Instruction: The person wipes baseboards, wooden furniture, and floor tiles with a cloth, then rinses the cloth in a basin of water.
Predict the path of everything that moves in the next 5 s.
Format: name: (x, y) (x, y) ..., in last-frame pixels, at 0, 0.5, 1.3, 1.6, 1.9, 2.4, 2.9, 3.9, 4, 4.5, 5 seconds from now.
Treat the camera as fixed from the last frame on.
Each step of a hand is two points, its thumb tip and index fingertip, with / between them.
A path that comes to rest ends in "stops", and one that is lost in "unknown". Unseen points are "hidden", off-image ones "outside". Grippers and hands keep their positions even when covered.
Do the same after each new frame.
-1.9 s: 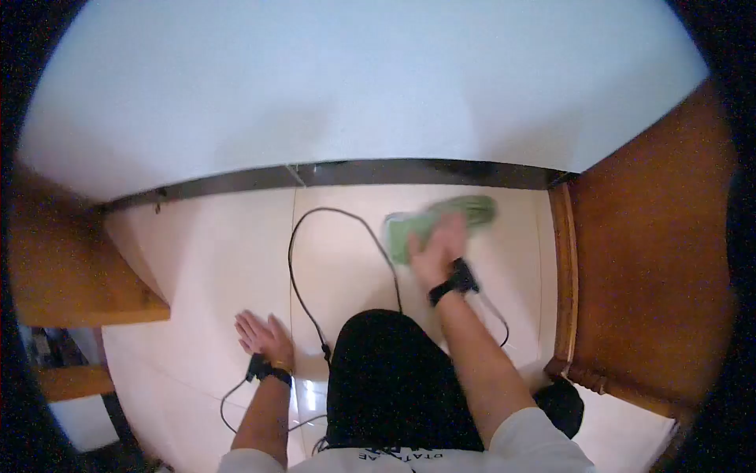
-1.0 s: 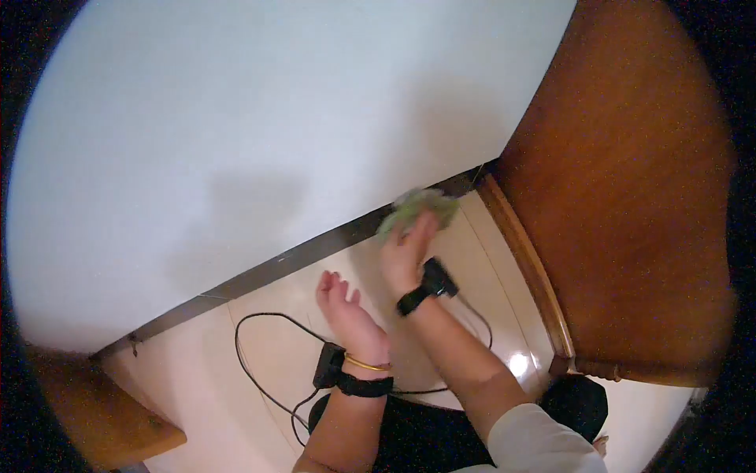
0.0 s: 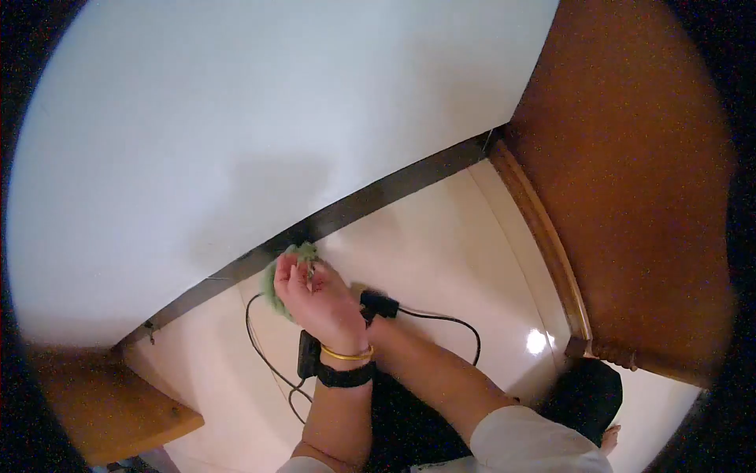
green cleaning cloth: (287, 267) (445, 210) (233, 312) (164, 323) (197, 307) (252, 284) (294, 267) (201, 305) (173, 319) (211, 301) (372, 291)
left hand: (292, 270)/(288, 254) (339, 267)/(331, 253) (216, 321)/(219, 311) (158, 324)/(157, 315) (205, 296)/(206, 295) (256, 293)/(249, 283) (321, 252)/(325, 253) (190, 309)/(187, 303) (174, 318)/(168, 311) (250, 310)/(237, 294) (375, 341)/(388, 327)
right hand: (328, 269)/(333, 250) (445, 204)/(470, 187) (411, 284)/(417, 259) (399, 291)/(414, 260) (397, 294)/(414, 260) (400, 295)/(415, 263) (397, 300)/(415, 268) (409, 290)/(423, 260) (409, 293)/(424, 262) (406, 291)/(422, 260) (444, 298)/(438, 298)

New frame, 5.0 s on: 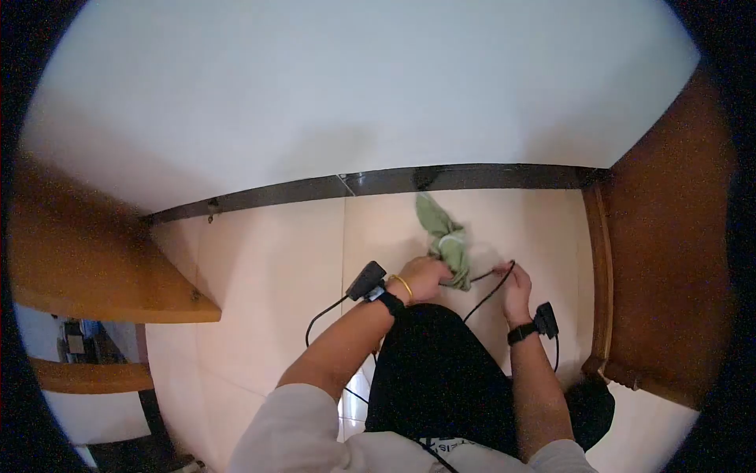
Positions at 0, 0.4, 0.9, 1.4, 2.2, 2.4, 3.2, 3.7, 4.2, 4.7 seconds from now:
green cleaning cloth: (446, 241) (381, 286) (303, 309) (592, 411) hidden hidden (644, 203) hidden (653, 349) hidden
left hand: (433, 284)/(447, 277) (361, 321)/(360, 319) (284, 314)/(289, 307) (555, 436)/(573, 409) (565, 326)/(564, 317) (565, 318)/(562, 312) (555, 295)/(552, 292) (556, 295)/(552, 293) (608, 367)/(614, 358) (645, 386)/(661, 351)
right hand: (502, 269)/(495, 268) (550, 340)/(547, 340) (546, 373)/(536, 367) (617, 401)/(600, 383) unknown

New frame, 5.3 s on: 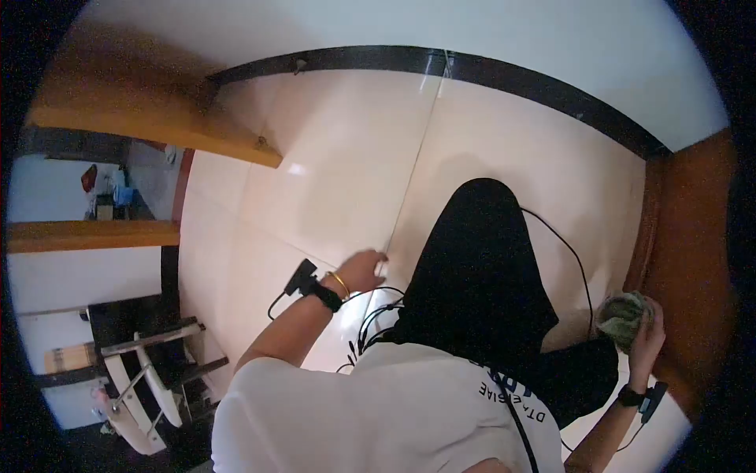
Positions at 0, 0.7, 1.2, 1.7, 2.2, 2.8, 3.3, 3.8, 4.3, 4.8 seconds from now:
green cleaning cloth: (621, 318) (633, 247) (606, 200) (568, 232) (555, 170) (480, 353) hidden hidden (638, 285) (647, 172)
left hand: (385, 279)/(384, 261) (341, 307)/(321, 305) (300, 224)/(311, 231) (370, 190)/(375, 197) (371, 195)/(383, 192) (296, 309)/(285, 280) unknown
right hand: (646, 314)/(649, 299) (651, 257)/(651, 242) (606, 211)/(613, 206) (536, 244)/(555, 228) (545, 190)/(562, 171) (502, 399)/(514, 370) unknown

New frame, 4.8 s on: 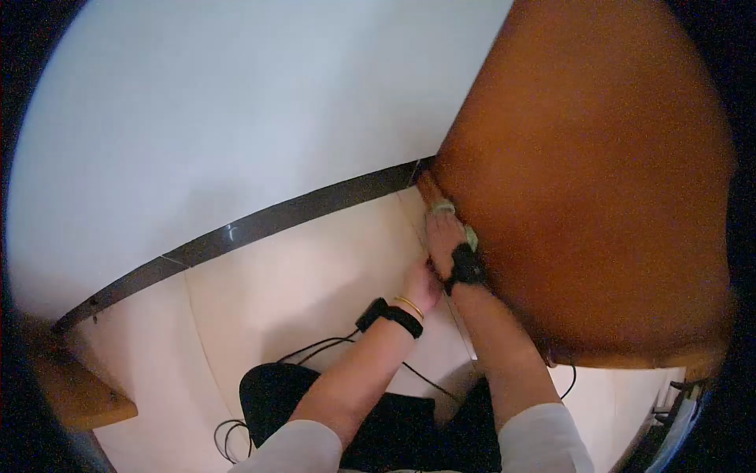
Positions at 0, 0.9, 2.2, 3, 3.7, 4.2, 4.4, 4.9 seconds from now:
green cleaning cloth: (452, 223) (406, 183) (264, 249) (292, 234) (436, 306) (261, 311) (309, 288) (303, 288)
left hand: (429, 247)/(444, 240) (385, 200)/(384, 195) (283, 214)/(281, 206) (251, 252)/(245, 241) (285, 234)/(284, 220) (293, 287)/(278, 273) (320, 308)/(311, 287) (291, 310)/(279, 293)
right hand: (434, 232)/(432, 212) (405, 171)/(426, 164) (265, 245)/(275, 231) (307, 237)/(303, 217) (416, 343)/(436, 313) (305, 292)/(298, 272) (385, 291)/(385, 274) (404, 300)/(405, 277)

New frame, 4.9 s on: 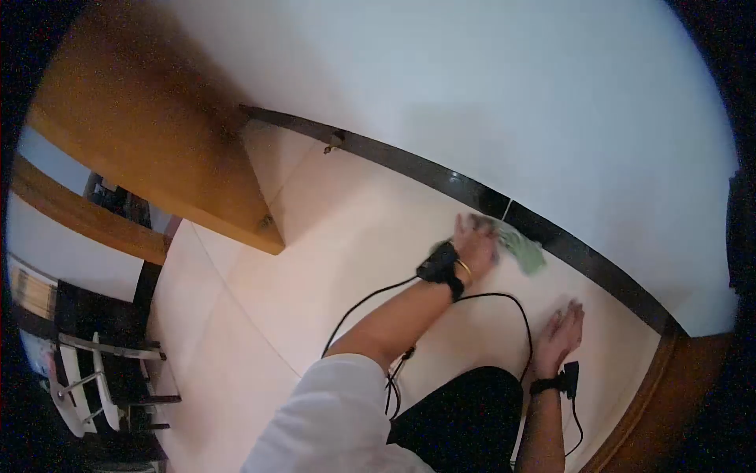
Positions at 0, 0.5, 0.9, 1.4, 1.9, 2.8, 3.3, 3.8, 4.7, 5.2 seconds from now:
green cleaning cloth: (510, 242) (383, 178) (340, 147) (401, 180) (398, 178) (377, 301) (330, 311) (454, 303) (440, 293) (398, 318)
left hand: (490, 247)/(492, 229) (376, 189)/(368, 178) (351, 146)/(346, 139) (429, 195)/(440, 178) (414, 184)/(420, 168) (395, 327)/(405, 298) (345, 330)/(339, 301) (471, 331)/(488, 306) (451, 298)/(456, 277) (419, 338)/(424, 315)
right hand: (558, 317)/(573, 304) (493, 255)/(504, 233) (503, 239)/(514, 218) (502, 240)/(513, 218) (503, 241)/(514, 220) (516, 307)/(520, 296) outside outside (556, 352)/(554, 357) (440, 329)/(446, 324)

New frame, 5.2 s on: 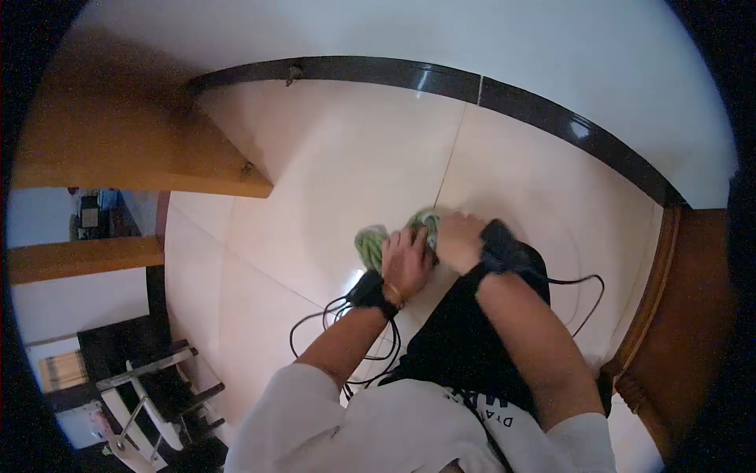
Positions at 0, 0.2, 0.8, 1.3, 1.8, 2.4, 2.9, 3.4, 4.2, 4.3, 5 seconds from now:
green cleaning cloth: (399, 239) (391, 267) (409, 250) (409, 225) (395, 271) (418, 205) (392, 280) (402, 239) (425, 150) (422, 173) (422, 173)
left hand: (427, 252)/(424, 228) (409, 282)/(405, 267) (415, 272)/(415, 250) (431, 232)/(425, 211) (403, 295)/(403, 274) (438, 210)/(434, 195) (392, 316)/(395, 297) (439, 248)/(431, 221) (466, 157)/(461, 126) (454, 192)/(453, 162) (469, 175)/(462, 148)
right hand: (445, 236)/(449, 229) (427, 258)/(434, 254) (441, 234)/(442, 221) (435, 211)/(443, 186) (417, 263)/(425, 249) (441, 187)/(450, 172) (407, 289)/(412, 278) (428, 231)/(433, 212) (452, 133)/(460, 115) (450, 163)/(457, 143) (453, 146)/(460, 131)

